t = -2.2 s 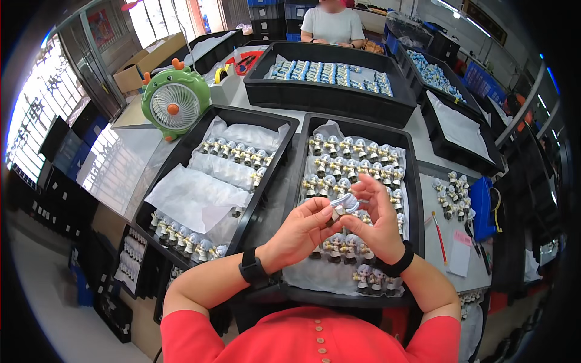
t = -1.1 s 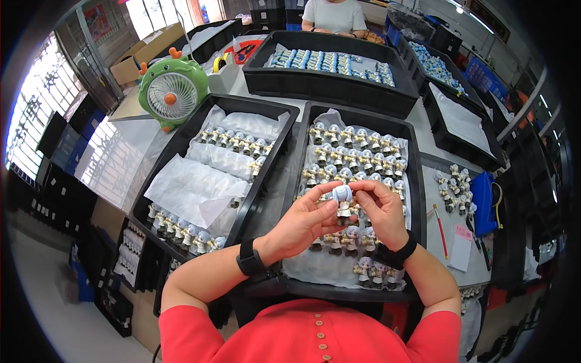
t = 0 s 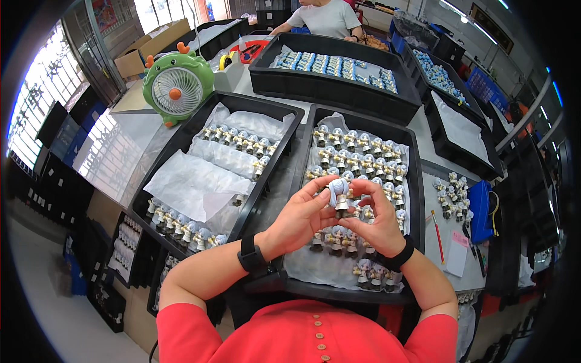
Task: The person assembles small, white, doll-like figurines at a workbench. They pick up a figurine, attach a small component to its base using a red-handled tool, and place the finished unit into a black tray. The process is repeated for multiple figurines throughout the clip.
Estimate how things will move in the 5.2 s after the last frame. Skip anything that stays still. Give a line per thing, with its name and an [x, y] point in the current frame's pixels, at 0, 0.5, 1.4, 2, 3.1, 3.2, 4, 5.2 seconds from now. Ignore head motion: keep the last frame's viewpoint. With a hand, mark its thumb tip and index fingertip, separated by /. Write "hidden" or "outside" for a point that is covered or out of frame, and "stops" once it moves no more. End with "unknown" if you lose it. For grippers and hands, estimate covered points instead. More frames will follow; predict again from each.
small white and gold doll figurine: [340, 196] [338, 192] [346, 199] [346, 203] [249, 142] [245, 147] [250, 163] [247, 165]
left hand: [328, 190]/[338, 178] [325, 189]/[335, 174] [343, 208]/[341, 168] [340, 211]/[347, 173] [253, 144]/[249, 129] [251, 149]/[248, 134] [246, 164]/[255, 151] [261, 144]/[264, 129]
right hand: [344, 222]/[355, 186] [348, 218]/[353, 210] [350, 212]/[362, 195] [353, 210]/[361, 196] [359, 196]/[361, 189] [359, 196]/[360, 189] [353, 203]/[353, 200] [328, 249]/[320, 213]

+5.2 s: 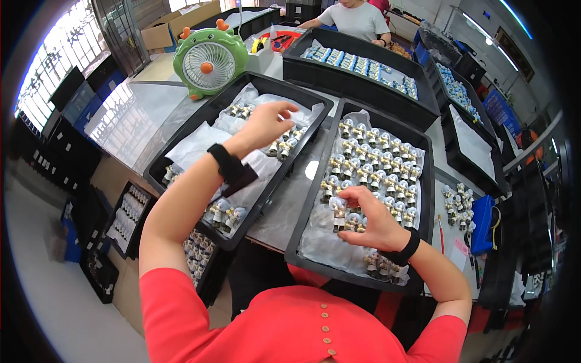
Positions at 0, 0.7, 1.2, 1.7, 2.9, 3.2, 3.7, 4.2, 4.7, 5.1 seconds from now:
small white and gold doll figurine: [339, 213] [363, 185] [368, 184] [369, 191] [362, 193] [361, 192] [360, 190] [359, 187] [362, 178] [360, 179]
left hand: [293, 126]/[297, 113] [368, 199]/[370, 156] [363, 187]/[364, 159] [362, 179]/[372, 169] [353, 174]/[372, 180] [352, 173]/[372, 180] [349, 170]/[371, 178] [347, 170]/[359, 178] [350, 171]/[354, 165] [363, 186]/[360, 150]
right hand: [345, 233]/[342, 196] [360, 205]/[378, 169] [361, 209]/[389, 164] [357, 216]/[385, 167] [350, 219]/[368, 173] [351, 218]/[369, 172] [352, 216]/[373, 174] [356, 211]/[374, 185] [372, 197]/[377, 180] [378, 188]/[369, 184]

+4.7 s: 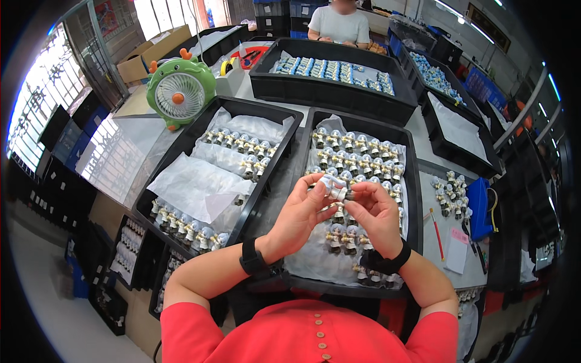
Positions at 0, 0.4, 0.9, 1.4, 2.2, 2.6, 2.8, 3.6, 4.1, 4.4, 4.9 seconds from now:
small white and gold doll figurine: [335, 189] [332, 190] [332, 186] [329, 184] [341, 199] [338, 200] [337, 194] [338, 200] [339, 200] [343, 201] [337, 194]
left hand: [320, 184]/[327, 177] [335, 198]/[329, 160] [335, 195]/[332, 163] [332, 184]/[333, 164] [345, 205]/[346, 181] [341, 209]/[339, 185] [336, 201]/[333, 181] [329, 196]/[331, 194] [326, 193]/[332, 189] [325, 189]/[332, 182] [333, 200]/[335, 184]
right hand: [349, 206]/[352, 188] [354, 196]/[345, 193] [343, 206]/[338, 204] [350, 210]/[349, 181] [354, 205]/[357, 199] [353, 203]/[351, 201] [350, 201]/[350, 191] [349, 207]/[351, 198] [346, 210]/[350, 199] [345, 214]/[348, 198] [344, 217]/[337, 211]

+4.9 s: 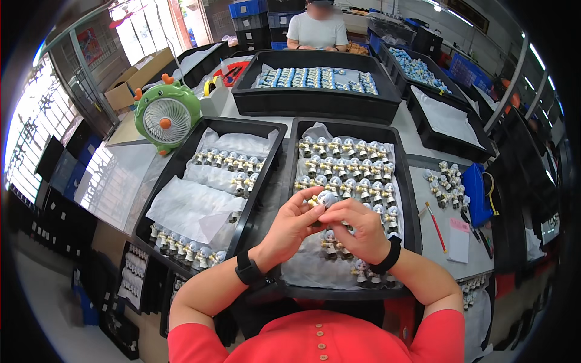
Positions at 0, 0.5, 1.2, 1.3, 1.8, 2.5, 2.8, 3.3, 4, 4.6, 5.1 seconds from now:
small white and gold doll figurine: [324, 202] [268, 153] [226, 180] stops
small white and gold doll figurine: [330, 245] [330, 245] [330, 245] [330, 245] [332, 244] [328, 242] [342, 197] [336, 195] [336, 199] [338, 193] [331, 203]
left hand: [321, 208]/[323, 192] [273, 170]/[268, 151] [230, 181]/[223, 171] [230, 180]/[224, 171] [250, 156]/[247, 141] [334, 200]/[340, 181] [327, 204]/[331, 185] [330, 206]/[330, 187] [337, 220]/[334, 188] [335, 216]/[332, 177] [326, 201]/[325, 188]
right hand: [334, 223]/[326, 219] [348, 204]/[348, 200] [342, 207]/[338, 203] [340, 209]/[337, 205] [334, 251]/[323, 227] [330, 247]/[326, 231] [339, 207]/[347, 187] [338, 204]/[341, 183] [344, 195]/[334, 177] [335, 218]/[337, 167] [330, 229]/[335, 179]

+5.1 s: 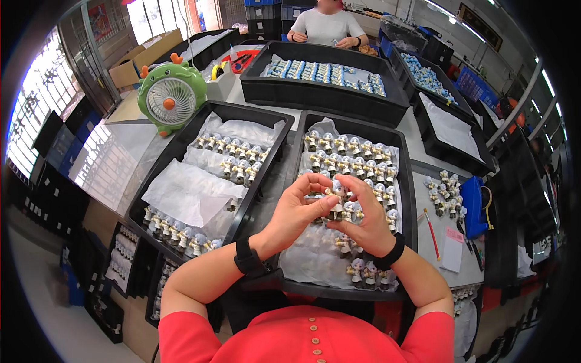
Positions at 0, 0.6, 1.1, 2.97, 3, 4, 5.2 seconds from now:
small white and gold doll figurine: [337, 200] [341, 202] [337, 197] [217, 162] stops
small white and gold doll figurine: [344, 243] [344, 243] [344, 243] [344, 243] [344, 243] [340, 242] [335, 198]
left hand: [332, 197]/[332, 183] [328, 190]/[350, 194] [326, 189]/[344, 185] [221, 157]/[213, 147] [221, 158]/[214, 148] [325, 200]/[330, 186] [329, 205]/[329, 173]
right hand: [332, 225]/[343, 176] [335, 223]/[352, 171] [332, 224]/[350, 172] [343, 201]/[351, 169] [343, 201]/[350, 169] [344, 247]/[340, 236] [328, 226]/[340, 178]

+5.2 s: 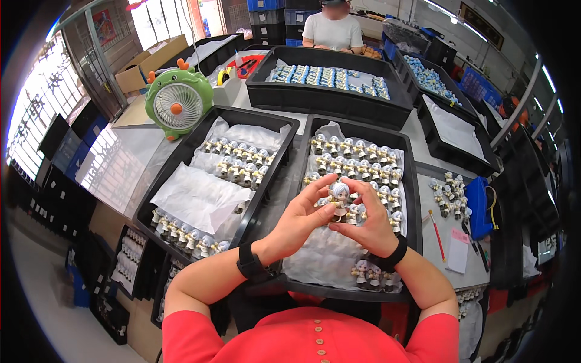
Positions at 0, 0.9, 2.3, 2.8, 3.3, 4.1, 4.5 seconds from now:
small white and gold doll figurine: [340, 200] [342, 204] [325, 195] [318, 185] [315, 179] [314, 190] [224, 121]
left hand: [335, 207]/[334, 176] [338, 206]/[347, 192] [317, 188]/[337, 186] [311, 178]/[332, 172] [306, 171]/[328, 163] [316, 179]/[323, 170] [226, 120]/[229, 118]
right hand: [334, 228]/[345, 181] [335, 230]/[351, 185] [380, 267]/[397, 235] unknown

